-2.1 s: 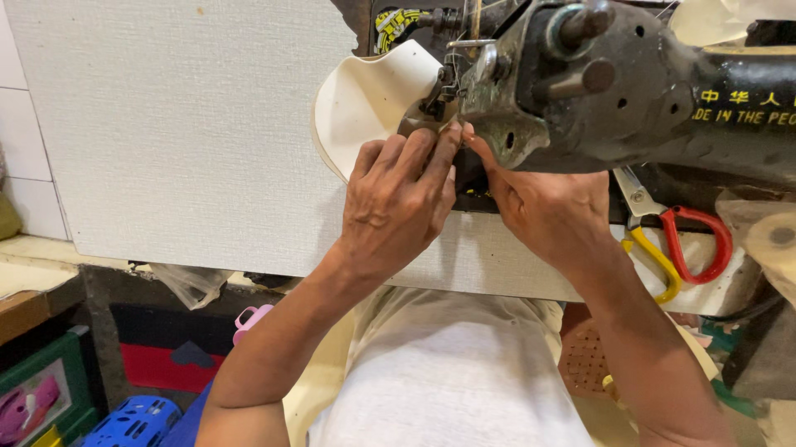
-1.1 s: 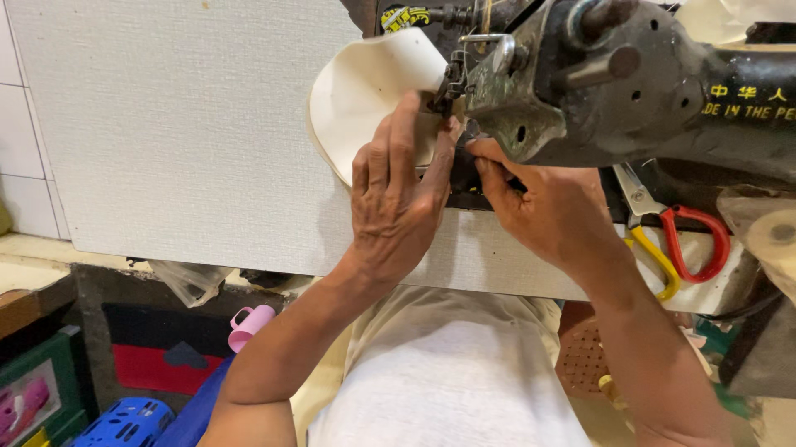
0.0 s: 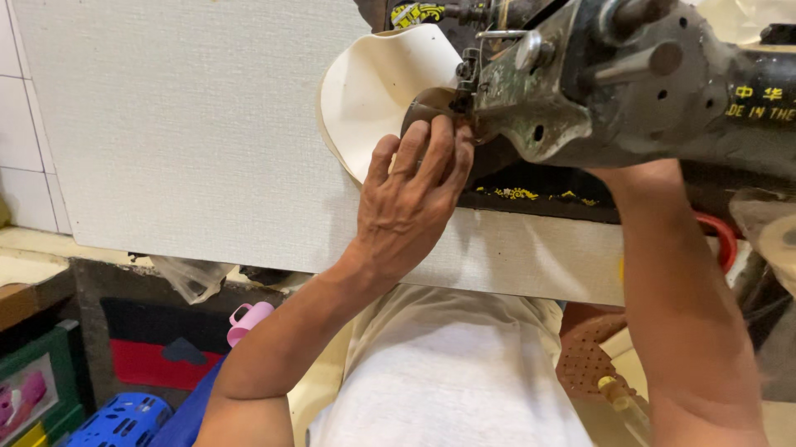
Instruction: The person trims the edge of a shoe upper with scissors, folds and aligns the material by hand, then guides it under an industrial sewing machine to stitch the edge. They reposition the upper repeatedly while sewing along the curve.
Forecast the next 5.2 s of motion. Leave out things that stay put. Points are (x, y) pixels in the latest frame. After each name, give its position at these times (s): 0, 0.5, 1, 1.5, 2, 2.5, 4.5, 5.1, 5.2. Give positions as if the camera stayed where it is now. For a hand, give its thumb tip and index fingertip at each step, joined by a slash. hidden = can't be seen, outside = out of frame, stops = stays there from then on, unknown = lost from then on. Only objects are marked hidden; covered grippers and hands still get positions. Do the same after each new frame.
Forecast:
left hand: (450, 168)/(458, 134) (447, 164)/(451, 133) (443, 168)/(462, 132) (444, 165)/(457, 122) (447, 166)/(456, 117) (445, 160)/(457, 119) (454, 150)/(463, 129) stops
right hand: (562, 63)/(567, 18) (514, 86)/(512, 27) (592, 60)/(543, 42) (522, 87)/(519, 39) (566, 27)/outside (573, 6)/outside (631, 370)/(655, 345) (633, 383)/(659, 350) unknown

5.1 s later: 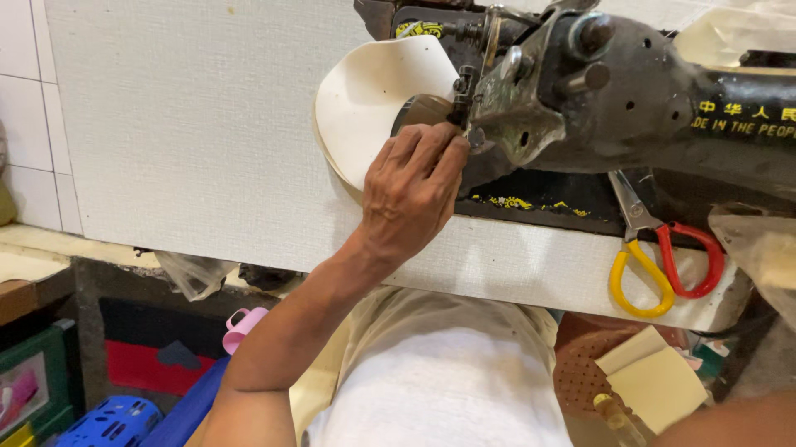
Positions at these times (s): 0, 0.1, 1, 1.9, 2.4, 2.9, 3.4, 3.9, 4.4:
cream-white curved shoe upper: (371, 99) (371, 101) (369, 103) (371, 100) (373, 106) (375, 106) (376, 104) (390, 132) (389, 136)
left hand: (453, 163)/(462, 143) (452, 163)/(461, 144) (459, 158)/(460, 137) (429, 167)/(442, 140) (455, 171)/(455, 150) (454, 170)/(454, 151) (438, 173)/(443, 140) (432, 206)/(439, 182) (433, 215)/(438, 189)

